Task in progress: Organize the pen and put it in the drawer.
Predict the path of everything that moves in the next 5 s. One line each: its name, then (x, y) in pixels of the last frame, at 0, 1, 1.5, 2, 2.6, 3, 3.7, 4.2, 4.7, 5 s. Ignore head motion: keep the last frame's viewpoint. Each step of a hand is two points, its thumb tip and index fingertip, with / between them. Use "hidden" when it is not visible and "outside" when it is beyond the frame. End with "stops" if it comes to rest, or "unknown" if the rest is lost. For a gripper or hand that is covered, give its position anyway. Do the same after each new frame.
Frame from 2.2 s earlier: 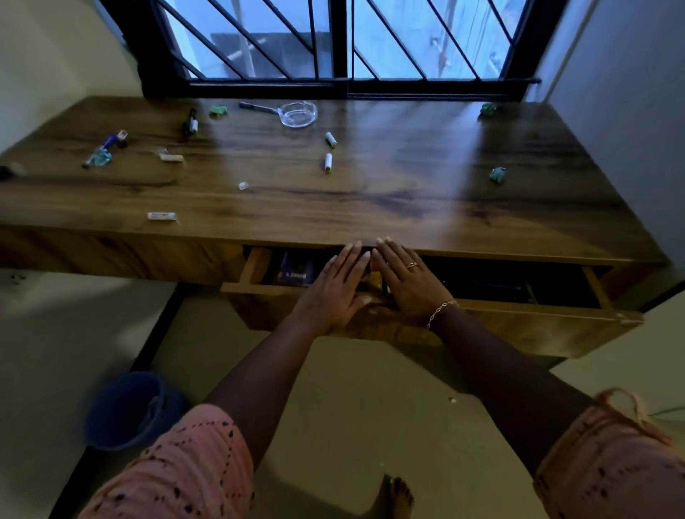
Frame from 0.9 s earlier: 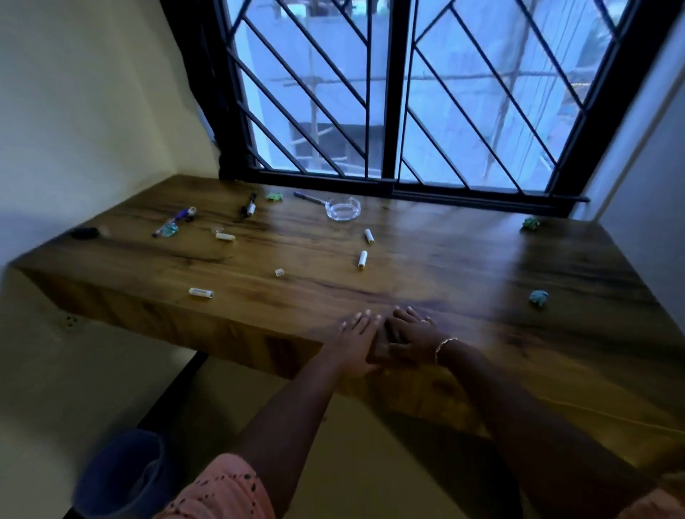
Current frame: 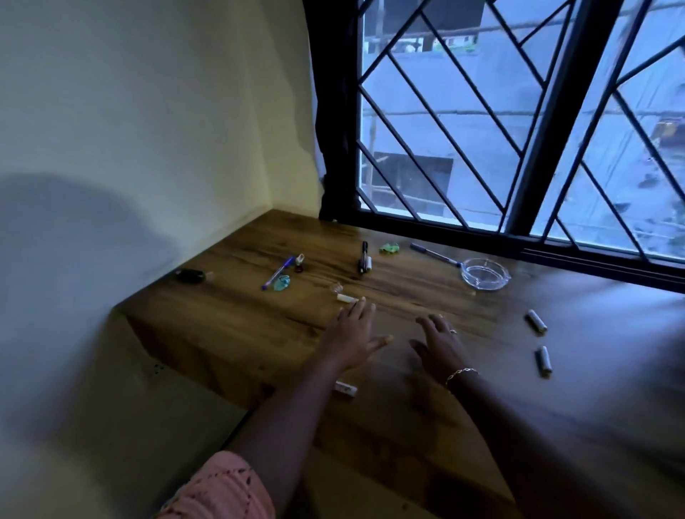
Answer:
clear pen with bright blue cap: (278, 273) (278, 273) (285, 264) (287, 262) (326, 236) (395, 254) (421, 276) (423, 286) (473, 328) (583, 403)
black pen: (364, 258) (364, 258) (364, 258) (364, 258) (362, 235) (399, 247) (426, 274) (430, 284) (481, 327) (590, 403)
pen with dark blue cap: (436, 255) (436, 255) (424, 258) (376, 243) (374, 232) (410, 255) (432, 280) (436, 289) (488, 327) (592, 403)
left hand: (391, 333)/(373, 298) (325, 265)/(323, 256) (294, 262)/(283, 254) (290, 258)/(281, 258) (329, 228)/(326, 224) (397, 247)/(396, 240) (429, 272)/(433, 265) (440, 275)/(441, 271) (489, 312)/(494, 315) (625, 387)/(564, 340)
right hand: (413, 340)/(419, 317) (431, 252)/(430, 247) (426, 253)/(431, 253) (364, 246)/(376, 248) (363, 229)/(360, 230) (400, 250)/(397, 239) (420, 289)/(413, 278) (425, 299)/(417, 291) (479, 341)/(468, 335) (601, 423)/(579, 409)

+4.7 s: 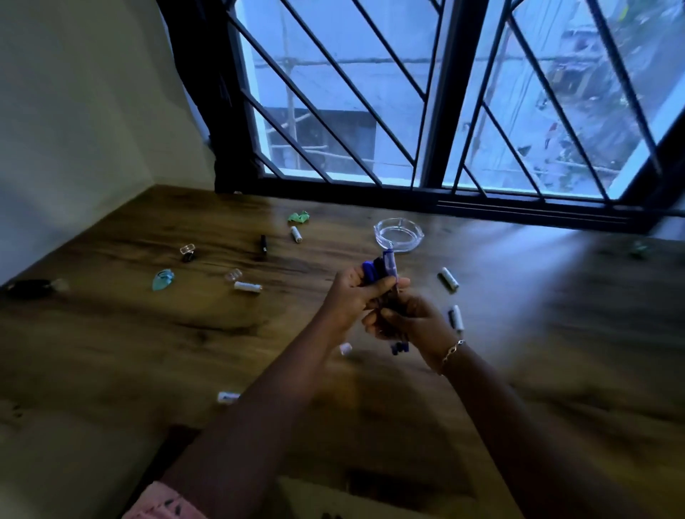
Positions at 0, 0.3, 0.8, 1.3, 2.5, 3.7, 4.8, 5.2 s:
wooden desk drawer: (449, 498) (449, 498) (449, 498) (449, 498) (449, 498) outside outside outside
clear pen with bright blue cap: (381, 304) (494, 363) (628, 374) (654, 403) (649, 400) stops
black pen: (389, 302) (498, 362) (627, 378) (647, 411) stops
pen with dark blue cap: (397, 300) (502, 361) (626, 382) (649, 423) (644, 421) stops
left hand: (395, 285)/(401, 286) (528, 353)/(471, 304) (669, 469)/(624, 365) (683, 472)/(616, 380) outside outside outside outside
right hand: (388, 317)/(375, 314) (509, 382)/(489, 371) (646, 394)/(631, 369) (680, 445)/(635, 373) outside outside outside outside

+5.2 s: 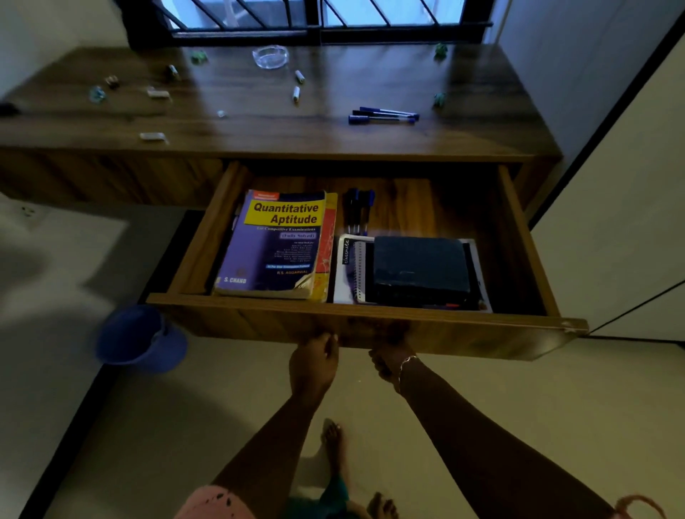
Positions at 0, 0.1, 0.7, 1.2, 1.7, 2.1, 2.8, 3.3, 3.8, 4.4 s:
clear pen with bright blue cap: (387, 111) (387, 111) (387, 111) (387, 111) (387, 111) (381, 111) (394, 93) (394, 111) (399, 196) (401, 207)
black pen: (382, 116) (382, 116) (382, 116) (382, 116) (382, 116) (377, 115) (390, 92) (388, 110) (394, 196) (396, 207)
pen with dark blue cap: (380, 120) (380, 120) (380, 120) (380, 120) (380, 120) (375, 121) (385, 93) (383, 109) (388, 194) (391, 208)
left hand: (335, 332)/(335, 346) (356, 327)/(351, 343) (360, 247)/(348, 229) (356, 164)/(340, 138) (363, 122)/(347, 94) (356, 128)/(337, 104) (364, 83)/(359, 64) (392, 79)/(403, 77) (406, 179)/(410, 179) (372, 207)/(397, 186)
right hand: (370, 353)/(369, 346) (364, 348)/(359, 336) (379, 259)/(378, 254) (384, 191)/(383, 157) (385, 124)/(392, 104) (379, 118)/(388, 107) (385, 104)/(382, 93) (379, 123)/(374, 114) (391, 202)/(385, 193) (391, 213)/(397, 218)

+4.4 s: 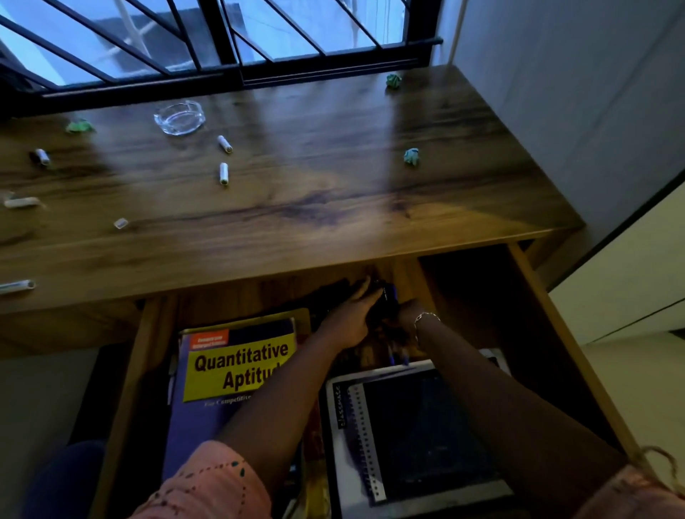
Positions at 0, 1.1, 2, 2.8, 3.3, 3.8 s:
wooden desk drawer: (359, 396) (359, 396) (359, 396) (359, 396) (374, 407) (371, 386)
clear pen with bright blue cap: (396, 316) (395, 321) (380, 318) (402, 397) stops
black pen: (390, 317) (390, 323) (373, 322) (393, 398) stops
pen with dark blue cap: (384, 320) (385, 325) (369, 327) (387, 418) stops
left hand: (358, 320)/(384, 283) (352, 324)/(372, 281) (359, 342)/(347, 294) (361, 486)/(323, 424) outside/(335, 467) (367, 504)/(340, 410)
right hand: (382, 319)/(389, 316) (404, 325)/(408, 320) (369, 335)/(372, 291) (360, 493)/(364, 429) outside/(367, 497) (364, 494)/(357, 423)

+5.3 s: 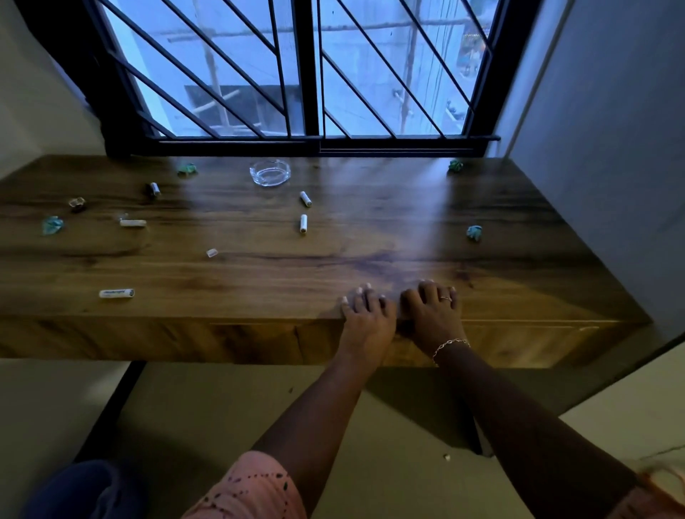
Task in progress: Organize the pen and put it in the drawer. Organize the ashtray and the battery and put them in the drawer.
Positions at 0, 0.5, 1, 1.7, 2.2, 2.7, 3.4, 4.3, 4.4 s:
white AA battery: (305, 198) (305, 198) (305, 198) (305, 198) (305, 198) (301, 206) (275, 160) (272, 170) (272, 170)
white AA battery: (303, 224) (303, 224) (303, 224) (303, 224) (303, 224) (303, 227) (255, 163) hidden hidden
left hand: (380, 319)/(378, 291) (379, 328)/(378, 292) (353, 334)/(346, 291) (303, 263)/(292, 232) (287, 234)/(275, 204) (302, 237)/(305, 215) (260, 172)/(254, 153) (226, 172)/(227, 165) (211, 171)/(210, 168)
right hand: (395, 327)/(407, 296) (395, 322)/(400, 279) (378, 315)/(395, 278) (308, 248)/(322, 226) (306, 201)/(301, 192) (299, 210)/(299, 209) (275, 157)/(270, 157) (259, 168)/(257, 165) (247, 172)/(245, 169)

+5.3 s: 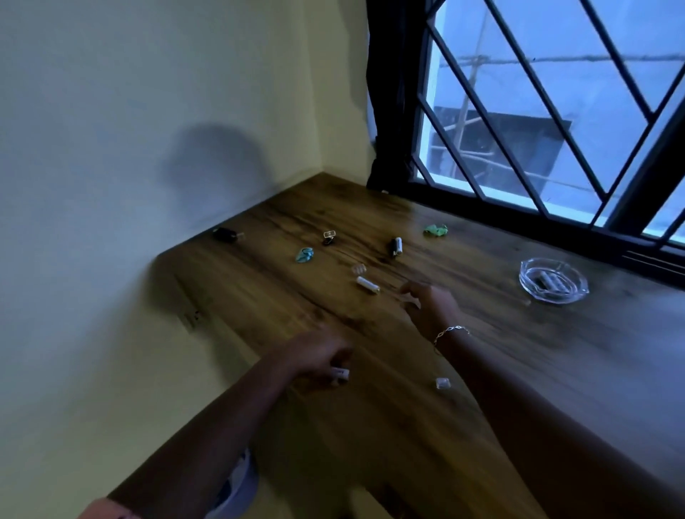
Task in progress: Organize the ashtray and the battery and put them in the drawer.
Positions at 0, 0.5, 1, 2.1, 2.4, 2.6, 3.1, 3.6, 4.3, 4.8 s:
clear glass ashtray: (553, 280) (553, 280) (553, 280) (553, 280) (553, 280) (553, 280) (553, 280) (553, 280) (549, 282) (484, 279)
white AA battery: (337, 373) (344, 307) (452, 262) (512, 271) (527, 273) (527, 273) (527, 273) hidden hidden hidden
white AA battery: (367, 285) (365, 285) (491, 252) (523, 267) (531, 271) (531, 271) (531, 271) hidden hidden hidden
white AA battery: (398, 245) (398, 245) (398, 245) (398, 245) (398, 245) (399, 248) (410, 251) (538, 266) hidden hidden
left hand: (345, 371)/(350, 353) (347, 305)/(352, 303) (454, 259)/(461, 259) (459, 248)/(472, 242) (402, 231)/(404, 220) (391, 241)/(394, 226) (396, 254)/(401, 232) (458, 269)/(460, 244) (470, 272)/(473, 248) (441, 271)/(447, 253)
right hand: (404, 299)/(398, 286) (361, 288)/(364, 276) (498, 255)/(499, 253) (500, 257)/(497, 247) (423, 250)/(419, 237) (400, 254)/(396, 238) (400, 259)/(408, 238) (535, 271)/(533, 257) (518, 289)/(551, 253) (453, 292)/(482, 252)

